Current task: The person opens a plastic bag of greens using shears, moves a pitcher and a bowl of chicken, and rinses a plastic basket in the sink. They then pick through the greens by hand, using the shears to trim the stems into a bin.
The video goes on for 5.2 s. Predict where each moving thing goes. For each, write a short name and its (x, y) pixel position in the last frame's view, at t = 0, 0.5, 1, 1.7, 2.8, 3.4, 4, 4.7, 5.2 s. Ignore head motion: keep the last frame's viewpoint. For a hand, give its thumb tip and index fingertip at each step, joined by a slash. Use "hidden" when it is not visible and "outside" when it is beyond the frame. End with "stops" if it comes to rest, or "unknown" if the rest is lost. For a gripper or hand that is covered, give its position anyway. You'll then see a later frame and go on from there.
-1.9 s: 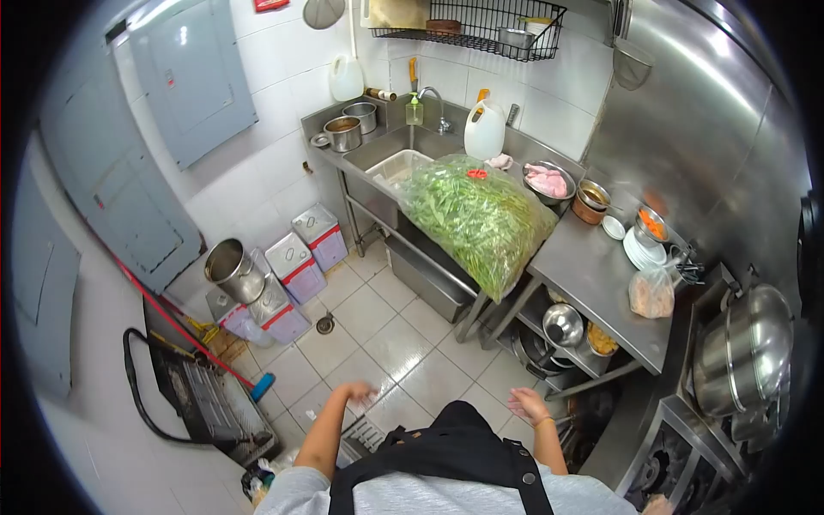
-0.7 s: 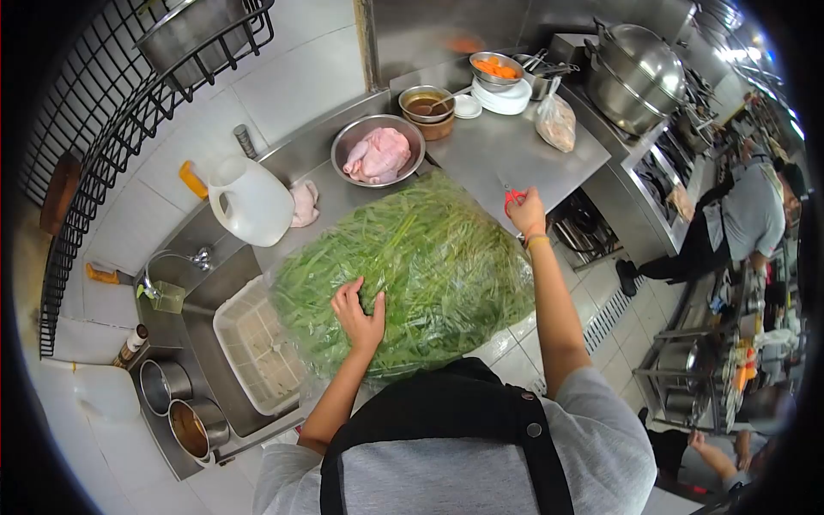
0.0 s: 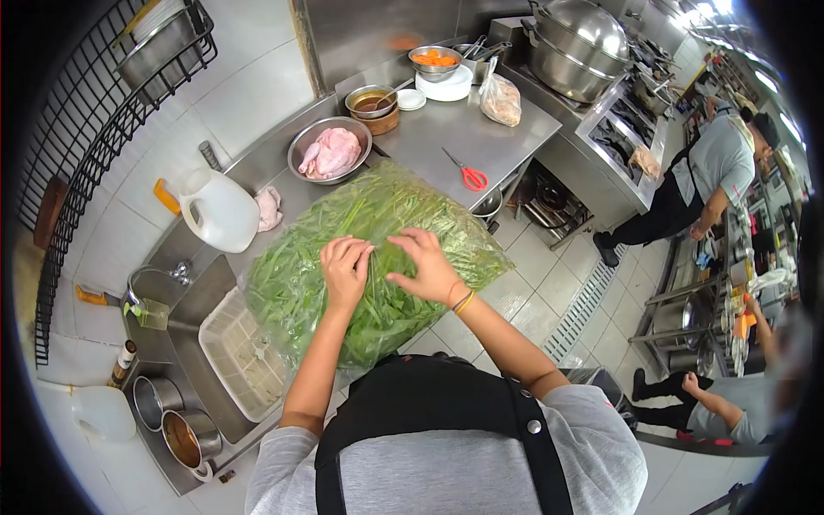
large plastic bag of greens: (373, 264) (366, 267) (365, 265) (361, 263) (367, 272) (367, 272) (367, 272) (367, 281) (373, 283)
red-handled shears: (467, 173) (467, 173) (467, 173) (467, 173) (466, 191) (523, 236) (480, 354) (421, 327) (420, 334)
left hand: (368, 249)/(366, 243) (375, 225)/(373, 231) (391, 222)/(364, 191) (223, 231)/(216, 221) (292, 376)/(286, 369) (227, 352)/(228, 358) (194, 220)/(172, 223) (304, 242)/(297, 236) (212, 233)/(186, 247)
right hand: (397, 265)/(399, 234) (389, 222)/(382, 202) (400, 217)/(401, 183) (449, 230)/(451, 217) (477, 200)/(489, 193) (524, 228)/(524, 248) (484, 347)/(469, 359) (406, 318)/(413, 315) (407, 327)/(408, 320)

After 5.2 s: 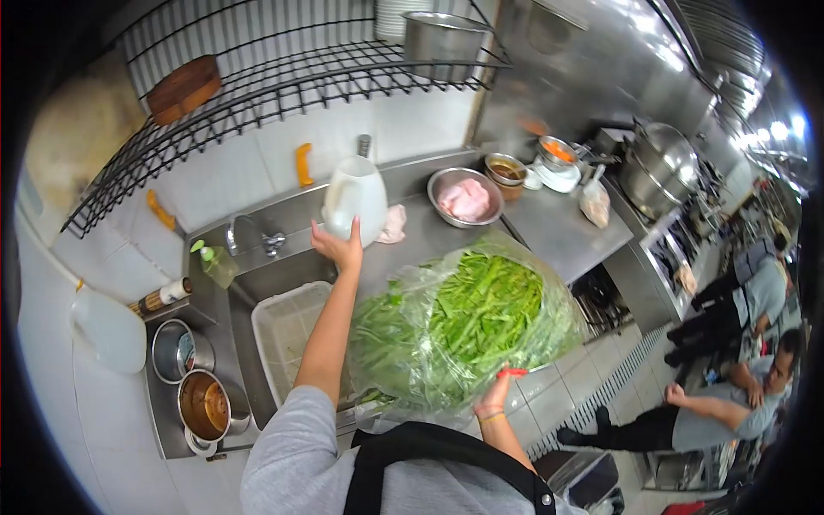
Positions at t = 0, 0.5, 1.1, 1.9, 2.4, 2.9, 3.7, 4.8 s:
white plastic pitcher: (355, 202) (340, 226) (104, 411) (115, 409) stops
pale pink cloth: (393, 224) (393, 224) (393, 224) (393, 224) (393, 224) (393, 224) (386, 225) (553, 219)
left hand: (362, 221)/(322, 220) (342, 256)/(326, 243) (89, 420)/(90, 433) (210, 409)/(198, 404) (277, 261)/(277, 255) (283, 249)/(283, 241) (377, 236)/(374, 223) (456, 202)/(434, 205)
right hand: (504, 365)/(499, 361) (509, 371)/(491, 365) (504, 362)/(491, 360) (508, 370)/(499, 364) (507, 375)/(497, 367) (506, 380)/(500, 373) (499, 380)/(503, 376) (496, 380)/(495, 376)

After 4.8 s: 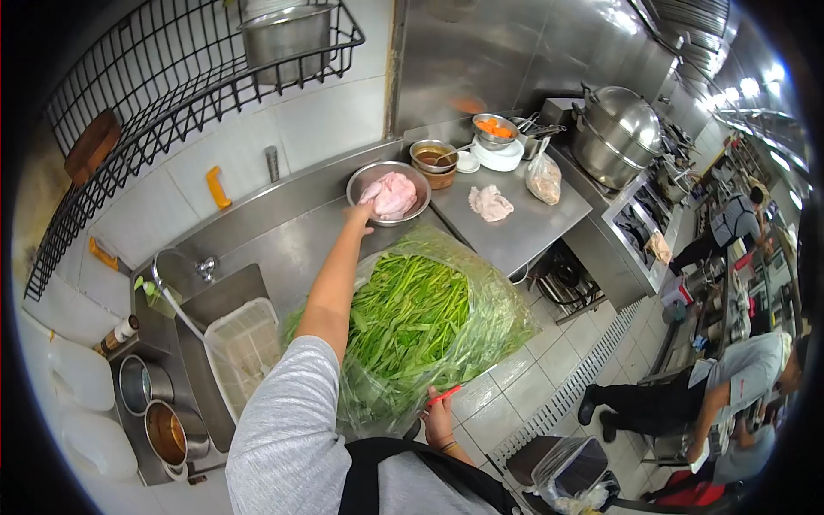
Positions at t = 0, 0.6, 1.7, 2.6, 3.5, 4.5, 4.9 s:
large plastic bag of greens: (412, 324) (419, 324) (384, 337) stops
steel bowl of raw chicken: (389, 193) (417, 201) (496, 202) stops
white plastic basket: (247, 354) (247, 354) (259, 365) (239, 360) (221, 336) (220, 359) (203, 341)
left hand: (374, 201)/(354, 207) (401, 220)/(399, 210) (204, 286)/(208, 288) (237, 394)/(241, 387) (175, 319)/(179, 335) (186, 376)/(197, 365) (172, 360)/(182, 353)

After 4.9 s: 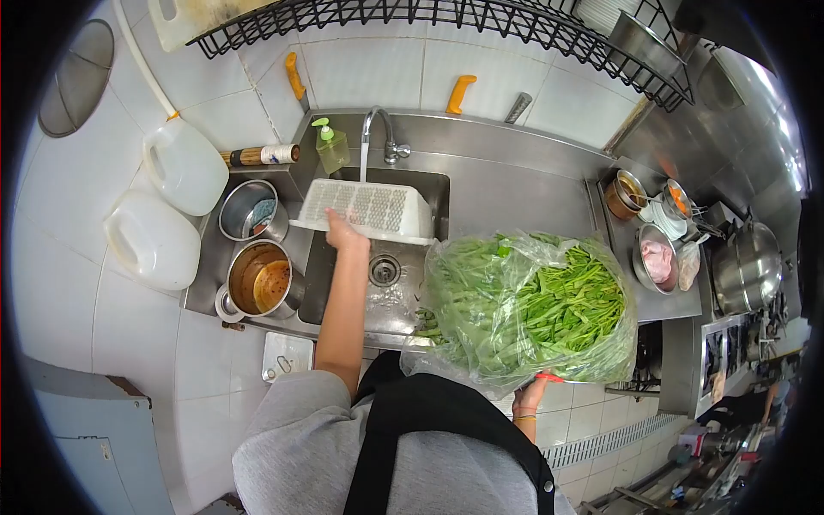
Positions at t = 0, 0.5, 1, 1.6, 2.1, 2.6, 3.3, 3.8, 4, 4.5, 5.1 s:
red-handled shears: (554, 379) (554, 377) (552, 377) (552, 380) (551, 380) (557, 395) (553, 390) (550, 389) stops
white plastic basket: (366, 211) (372, 242) (416, 253) (522, 195) stops
chrome faucet handle: (400, 152) (400, 152) (400, 152) (400, 152) (400, 152) (400, 152) (402, 139) (404, 145) (411, 139) (401, 148) (397, 151)
left hand: (328, 210)/(337, 209) (337, 243)/(345, 240) (393, 255)/(388, 242) (449, 179)/(461, 175) (449, 186)/(461, 175) (478, 250)/(477, 250) (402, 153)/(405, 149) (410, 150)/(410, 145) (429, 138)/(427, 133) (422, 161)/(415, 142) (456, 143)/(449, 142)
right hand: (548, 369)/(541, 364) (548, 367)/(542, 359) (548, 367)/(540, 363) (550, 369)/(545, 363) (547, 369)/(544, 364) (541, 382)/(547, 379) (539, 377)/(545, 378) (539, 376)/(543, 375) (536, 376)/(539, 374) (537, 370)/(542, 370) (530, 377)/(539, 378)

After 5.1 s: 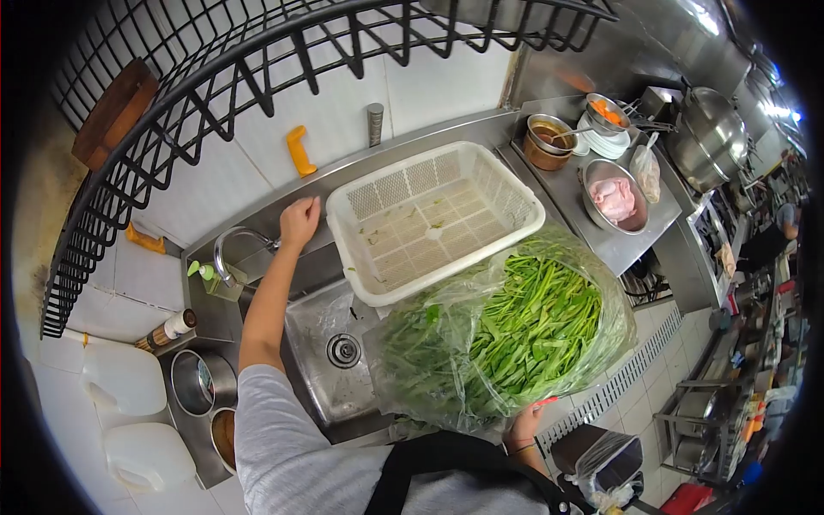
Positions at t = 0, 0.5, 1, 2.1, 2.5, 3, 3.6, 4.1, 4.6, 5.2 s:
left hand: (325, 210)/(319, 212) (438, 218)/(433, 211) (427, 193)/(421, 194) (376, 235)/(375, 226) (386, 213)/(387, 209) (400, 212)/(398, 209) (434, 219)/(432, 216) (392, 197)/(391, 195) (314, 297)/(313, 295) (353, 248)/(349, 244)

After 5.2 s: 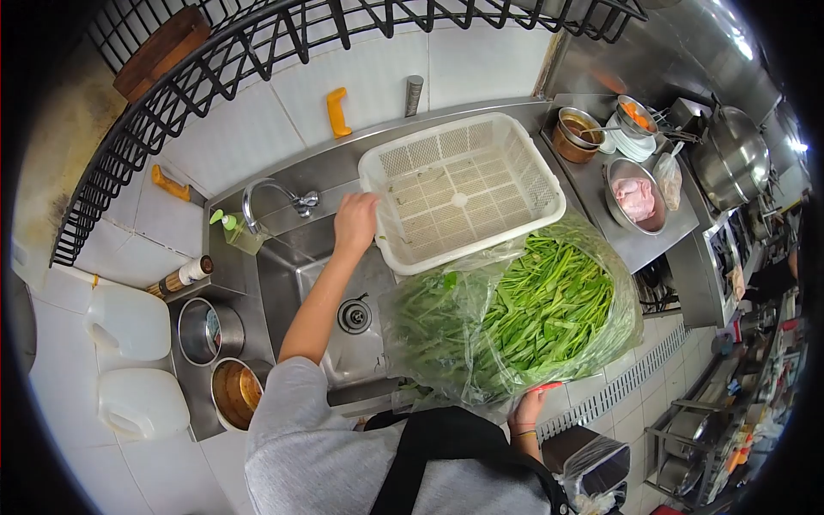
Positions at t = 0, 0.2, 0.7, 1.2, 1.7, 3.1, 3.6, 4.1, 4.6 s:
red-handled shears: (550, 386) (548, 387) (549, 386) (548, 390) (553, 397) (566, 409) (546, 426) (543, 430) (508, 422)
handful of green stalks: hidden hidden hidden hidden hidden (597, 268) (336, 290) (284, 230) (324, 225)
left hand: (381, 208)/(378, 204) (405, 238)/(403, 226) (402, 207)/(407, 200) (321, 212)/(313, 194) (452, 337)/(449, 318) (605, 268)/(605, 249) (353, 255)/(335, 248) (315, 204)/(316, 184) (317, 218)/(309, 204)
right hand: (535, 380)/(542, 371) (536, 380)/(541, 371) (535, 380)/(543, 370) (535, 384)/(542, 375) (545, 391)/(541, 389) (555, 411)/(547, 410) (533, 437)/(527, 435) (525, 433)/(519, 433) (493, 429)/(490, 433)

